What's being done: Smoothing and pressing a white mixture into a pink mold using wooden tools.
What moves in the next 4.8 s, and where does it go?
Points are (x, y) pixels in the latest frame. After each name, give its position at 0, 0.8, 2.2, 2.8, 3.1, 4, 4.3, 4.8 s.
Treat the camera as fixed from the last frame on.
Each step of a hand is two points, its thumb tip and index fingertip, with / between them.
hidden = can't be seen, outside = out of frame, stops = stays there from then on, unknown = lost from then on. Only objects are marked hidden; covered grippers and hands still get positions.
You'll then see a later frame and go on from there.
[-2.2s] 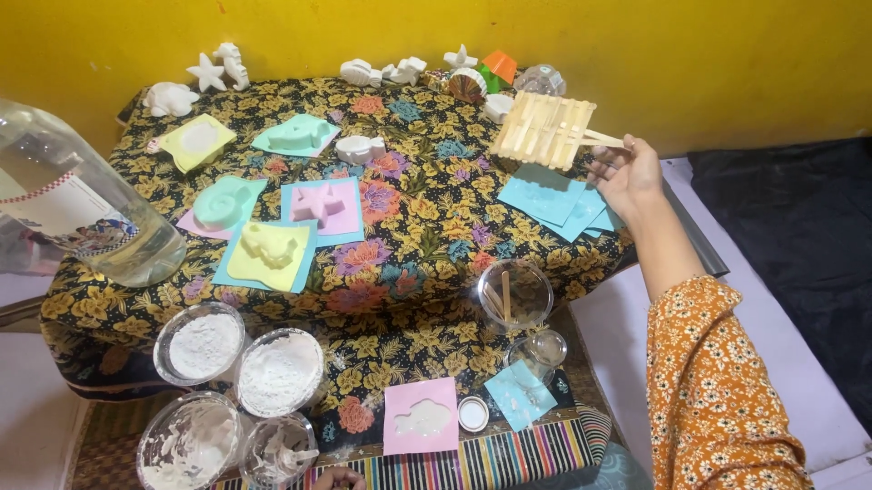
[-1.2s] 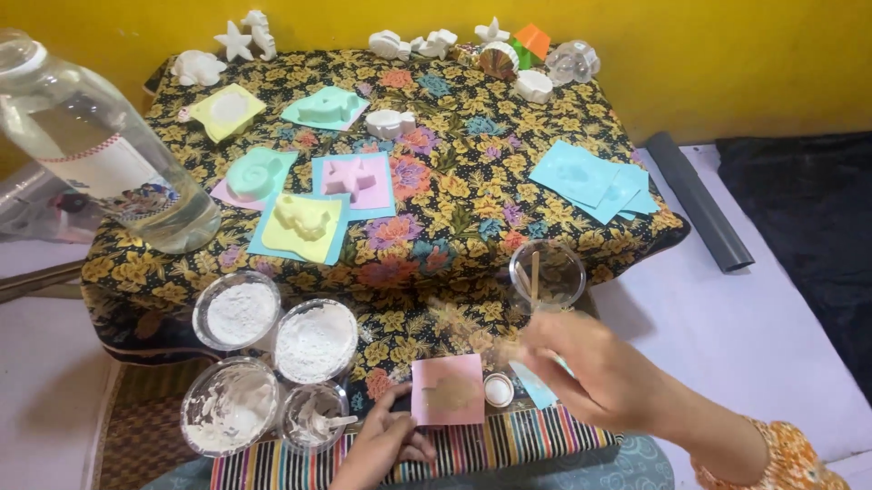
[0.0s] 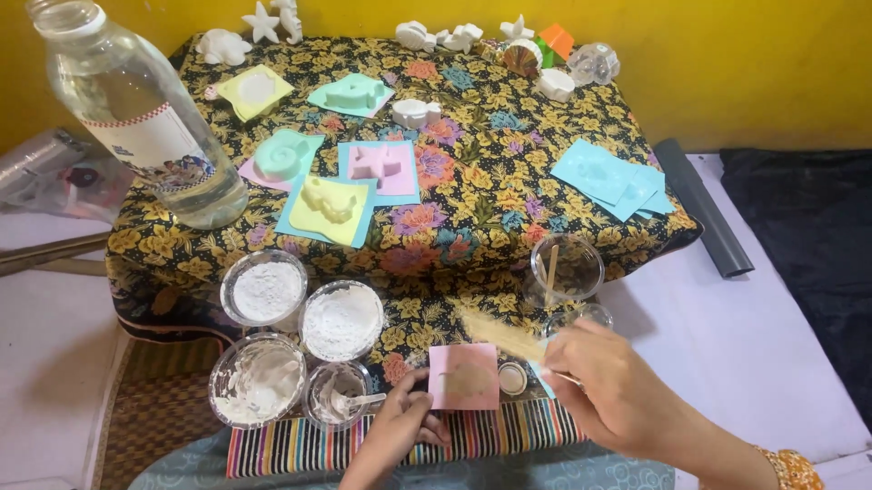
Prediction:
wooden popsicle-stick fan: (500, 333) (529, 484) (490, 476) (499, 392) (505, 377) (549, 354) (501, 464) (496, 448)
pink fish mold with white plaster: (463, 377) (464, 376) (464, 376) (462, 376) (449, 374) (446, 364) stops
left hand: (431, 395)/(432, 374) (429, 393)/(433, 373) (429, 395)/(429, 373) (434, 399)/(434, 374) (424, 403)/(411, 376) (411, 366)/(430, 360) (393, 372)/(413, 362) (393, 374)/(418, 357)
right hand: (551, 373)/(553, 383) (590, 409)/(579, 425) (579, 433)/(560, 449) (579, 398)/(563, 395) (584, 378)/(571, 375) (652, 394)/(646, 391) (648, 452)/(629, 453) (610, 384)/(596, 391)

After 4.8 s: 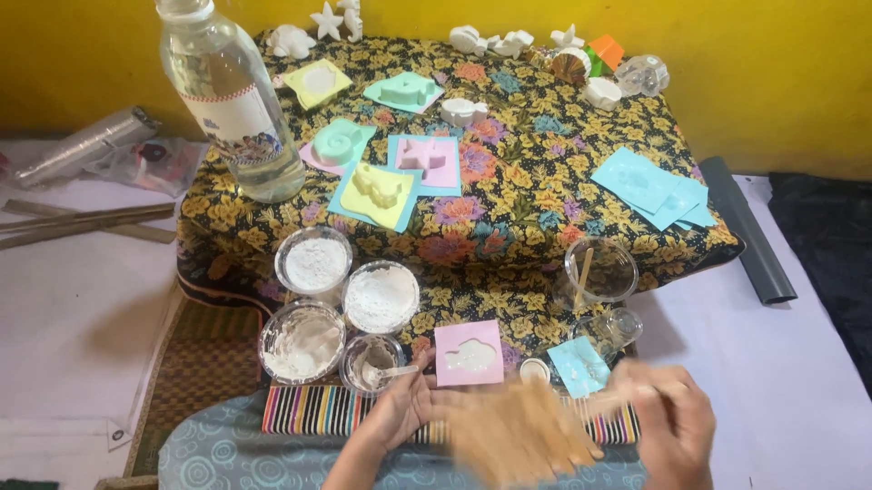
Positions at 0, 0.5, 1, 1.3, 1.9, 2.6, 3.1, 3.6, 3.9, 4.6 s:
wooden popsicle-stick fan: (520, 433) (519, 334) (543, 336) (508, 443) (518, 382) (512, 430) (528, 366) (553, 335) (543, 437) (529, 414)
left hand: (423, 358)/(446, 347) (431, 355)/(468, 357) (438, 367)/(459, 354) (437, 364)/(463, 353) (437, 366)/(468, 363) (435, 367)/(460, 356) (436, 367)/(465, 359) (434, 364)/(464, 359) (435, 367)/(468, 360) (438, 366)/(460, 352)
right hand: (638, 383)/(623, 389) (614, 368)/(609, 360) (625, 385)/(616, 379) (644, 401)/(625, 402) (640, 395)/(626, 396) (650, 401)/(631, 403) (643, 380)/(635, 376) (645, 372)/(641, 366) (675, 383)/(658, 389) (647, 376)/(639, 389)

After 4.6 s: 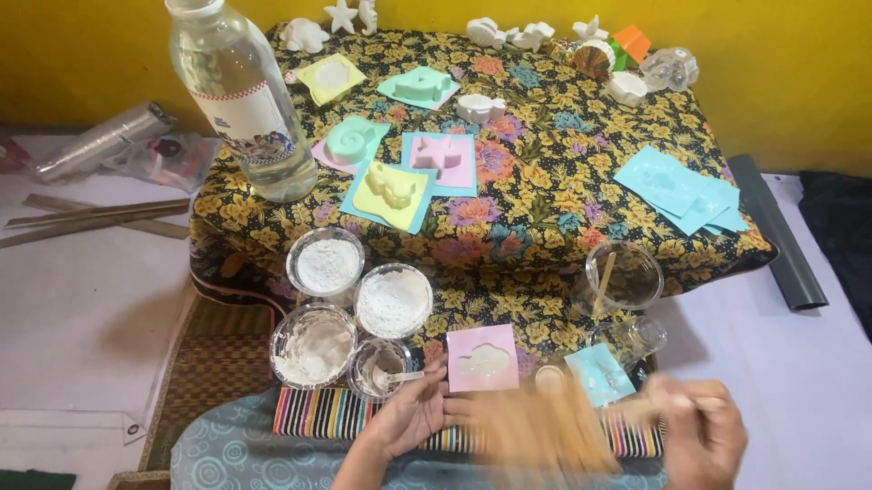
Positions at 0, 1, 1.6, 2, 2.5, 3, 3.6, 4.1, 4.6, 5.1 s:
wooden popsicle-stick fan: (541, 425) (533, 397) (564, 331) (569, 340) (532, 450) (551, 461) (559, 362) (532, 447) (551, 336) (514, 434)
left hand: (447, 370)/(469, 355) (444, 371)/(476, 374) (444, 368)/(470, 359) (442, 368)/(472, 358) (444, 371)/(469, 357) (444, 370)/(474, 362) (447, 372)/(474, 359) (444, 372)/(475, 363) (444, 368)/(473, 363) (443, 371)/(456, 354)
right hand: (667, 390)/(659, 404) (665, 404)/(645, 400) (646, 387)/(643, 379) (660, 393)/(656, 390) (678, 426)/(663, 443) (670, 415)/(667, 437) (662, 400)/(654, 414) (664, 410)/(648, 416) (647, 393)/(631, 382) (655, 413)/(639, 418)

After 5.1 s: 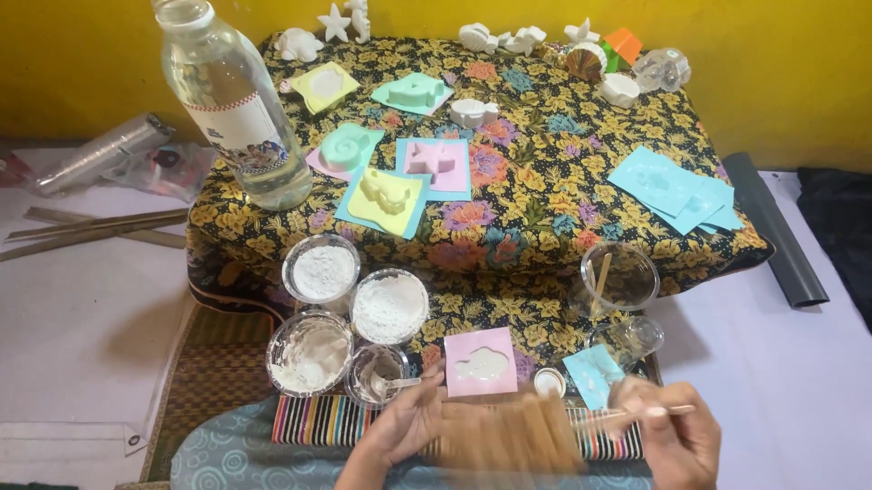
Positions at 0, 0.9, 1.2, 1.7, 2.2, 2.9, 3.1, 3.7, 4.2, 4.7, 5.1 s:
wooden popsicle-stick fan: (510, 437) (506, 469) (548, 339) (514, 433) (555, 350) (543, 371) (552, 361) (565, 348) (516, 431) (568, 336) (548, 343)
pink fish mold with white plaster: (481, 362) (479, 361) (479, 362) (480, 362) (481, 377) (469, 374) stops
left hand: (440, 375)/(454, 358) (439, 373)/(470, 365) (438, 375)/(467, 370) (445, 378)/(464, 361) (461, 380)/(464, 371) (459, 399)/(435, 391) (461, 399)/(459, 396) (458, 405)/(442, 376) (458, 398)/(453, 367) (449, 398)/(434, 373) (448, 395)/(433, 370)
right hand: (649, 413)/(634, 419) (644, 427)/(627, 450) (624, 406)/(615, 395) (651, 427)/(641, 441) (654, 391)/(647, 388) (666, 407)/(659, 411) (660, 400)/(651, 404) (668, 399)/(662, 409) (665, 402)/(653, 411) (652, 402)/(650, 399) (645, 402)/(643, 401)

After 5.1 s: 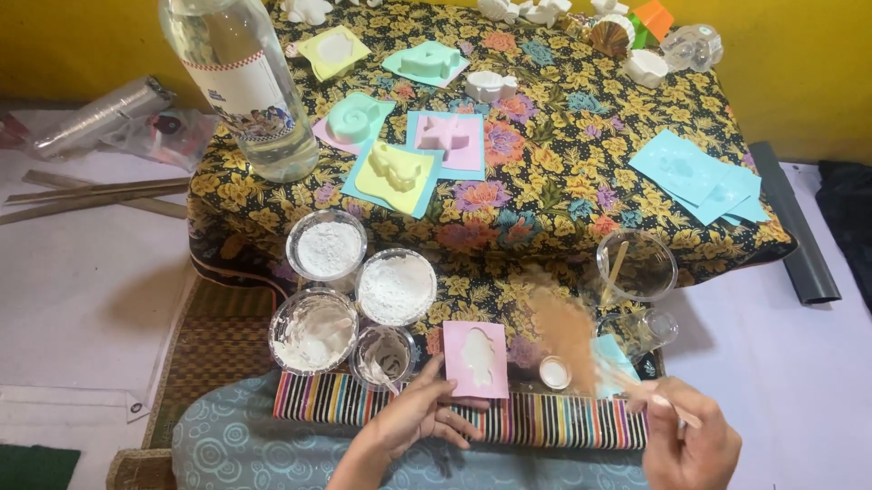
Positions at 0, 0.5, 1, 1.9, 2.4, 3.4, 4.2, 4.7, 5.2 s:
wooden popsicle-stick fan: (561, 333) (573, 339) (540, 414) (533, 395) (516, 435) (537, 384) (568, 353) (575, 333) (539, 395)
left hand: (454, 381)/(439, 355) (457, 380)/(452, 355) (459, 381)/(463, 355) (457, 382)/(447, 353) (465, 385)/(456, 362) (485, 391)/(460, 361) (459, 365)/(449, 340) (465, 380)/(443, 345) (458, 388)/(446, 350)
right hand: (661, 399)/(658, 398) (656, 403)/(652, 398) (668, 443)/(694, 430) (650, 423)/(633, 405) (659, 419)/(640, 411) (679, 408)/(661, 402) (668, 388)/(657, 388) (656, 393)/(652, 386) (678, 422)/(662, 424)

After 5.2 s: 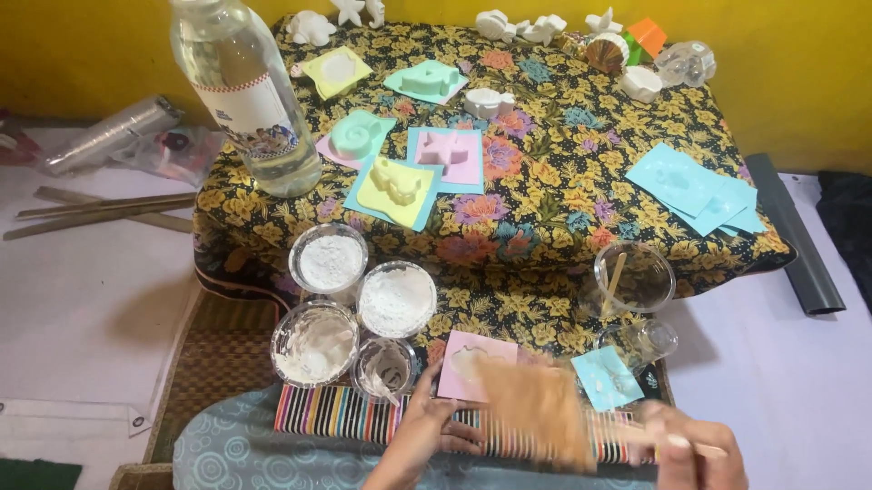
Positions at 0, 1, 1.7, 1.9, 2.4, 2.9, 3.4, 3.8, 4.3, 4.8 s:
wooden popsicle-stick fan: (537, 408) (515, 431) (515, 443) (510, 459) (542, 378) (552, 344) (570, 343) (515, 396) (551, 349) (530, 397)
right hand: (675, 436)/(659, 438) (652, 442)/(638, 441) (656, 427)/(644, 417) (654, 438)/(633, 436) (651, 419)/(642, 411) (647, 425)/(646, 417) (648, 419)/(643, 410) (636, 412)/(628, 410) (630, 414)/(623, 407) (661, 420)/(644, 418)

